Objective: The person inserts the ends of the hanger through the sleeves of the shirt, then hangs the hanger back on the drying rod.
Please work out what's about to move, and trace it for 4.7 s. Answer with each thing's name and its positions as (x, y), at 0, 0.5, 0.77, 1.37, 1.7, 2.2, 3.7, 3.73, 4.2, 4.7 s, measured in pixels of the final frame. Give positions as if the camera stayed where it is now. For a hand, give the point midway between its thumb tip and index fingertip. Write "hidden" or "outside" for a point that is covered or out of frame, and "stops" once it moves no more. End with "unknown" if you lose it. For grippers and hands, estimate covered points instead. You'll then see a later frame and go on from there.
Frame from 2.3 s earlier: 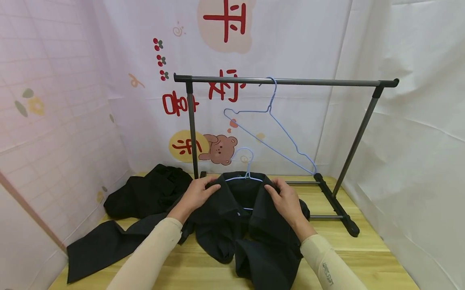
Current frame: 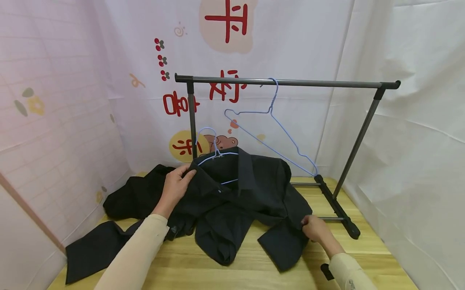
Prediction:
black long-sleeved shirt: (232, 205) (232, 205) (233, 206) (233, 208) (235, 209) (237, 215) stops
light blue wire hanger: (218, 155) (217, 156) (217, 157) (222, 160) (226, 163) (234, 172) (243, 173) stops
left hand: (195, 171) (194, 171) (194, 172) (197, 174) (201, 175) (208, 182) (223, 179) (223, 179) (226, 172) (225, 176)

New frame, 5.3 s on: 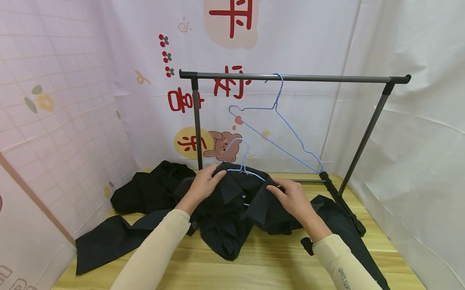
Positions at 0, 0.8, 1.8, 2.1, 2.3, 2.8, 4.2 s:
black long-sleeved shirt: (238, 213) (240, 213) (241, 209) (243, 210) (246, 206) (250, 204) (263, 203)
light blue wire hanger: (243, 170) (249, 170) (271, 184) (278, 184) (288, 184) (305, 183) (333, 179)
left hand: (224, 175) (226, 173) (198, 188) (191, 194) (184, 198) (154, 205) (207, 205)
right hand: (268, 187) (272, 187) (289, 206) (294, 209) (302, 207) (319, 208) (346, 207)

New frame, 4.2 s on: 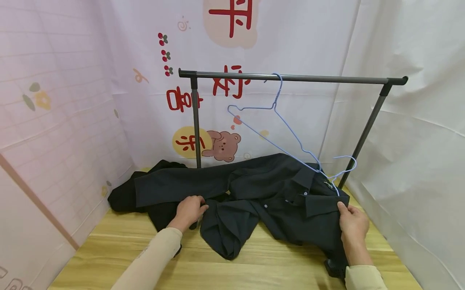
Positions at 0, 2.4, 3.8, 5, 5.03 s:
light blue wire hanger: (331, 179) (338, 166) (321, 155) stops
right hand: (344, 206) (348, 193) (335, 176) stops

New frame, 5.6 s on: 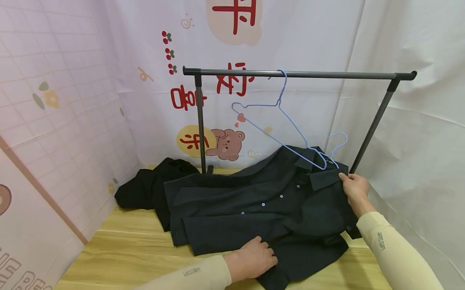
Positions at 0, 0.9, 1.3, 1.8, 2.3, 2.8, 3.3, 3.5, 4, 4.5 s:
black long-sleeved shirt: (271, 209) (271, 213) (272, 212) (274, 213) (277, 213) (280, 213) (282, 212) (283, 212) (287, 211) (307, 207)
light blue wire hanger: (329, 157) (333, 160) (338, 161) (341, 161) (345, 161) (350, 160) (347, 156) (346, 155) (348, 148) (362, 133)
left hand: (272, 273) (263, 251) (203, 222) (175, 210) (178, 185) (174, 172) (188, 164) (196, 155) (204, 152) (205, 152)
right hand: (343, 178) (346, 183) (351, 185) (354, 184) (357, 184) (362, 183) (362, 177) (361, 176) (365, 169) (383, 155)

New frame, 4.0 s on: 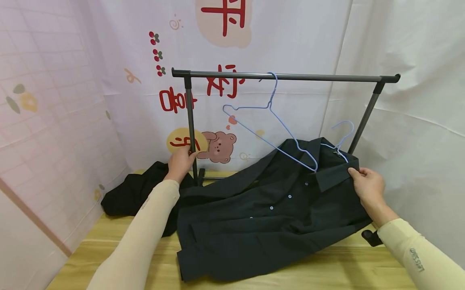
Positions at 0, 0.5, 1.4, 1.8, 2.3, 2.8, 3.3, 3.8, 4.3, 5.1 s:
black long-sleeved shirt: (280, 213) (299, 208) (344, 182) (338, 183) (334, 192) stops
light blue wire hanger: (338, 149) (351, 134) (395, 91) (377, 98) (364, 110) stops
small black collared shirt: (144, 192) (144, 192) (144, 192) (144, 192) (144, 192) (144, 192) (144, 192) (144, 192) (144, 192) (164, 197)
left hand: (195, 155) (195, 155) (195, 155) (195, 155) (195, 155) (195, 156) (193, 159) (175, 170) (157, 183) (155, 202)
right hand: (354, 169) (372, 155) (426, 107) (403, 113) (382, 126) (357, 142) (315, 177) (248, 202) (205, 207) (187, 214)

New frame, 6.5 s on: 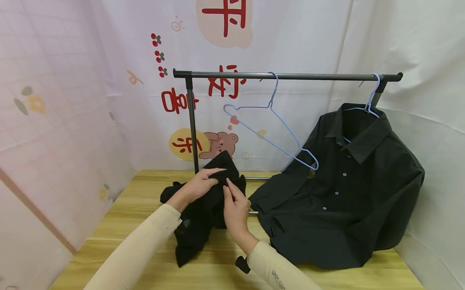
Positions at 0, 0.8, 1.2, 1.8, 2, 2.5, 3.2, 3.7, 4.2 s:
small black collared shirt: (203, 205) (208, 219) (209, 219) (202, 225) (203, 223) (223, 190) (223, 222) (223, 223) (222, 218)
left hand: (225, 176) (180, 197) (168, 208) (183, 206) (186, 200) (211, 153) (199, 203) (217, 203) (214, 195)
right hand: (225, 183) (245, 192) (240, 202) (231, 213) (240, 201) (273, 159) (269, 211) (260, 232) (263, 201)

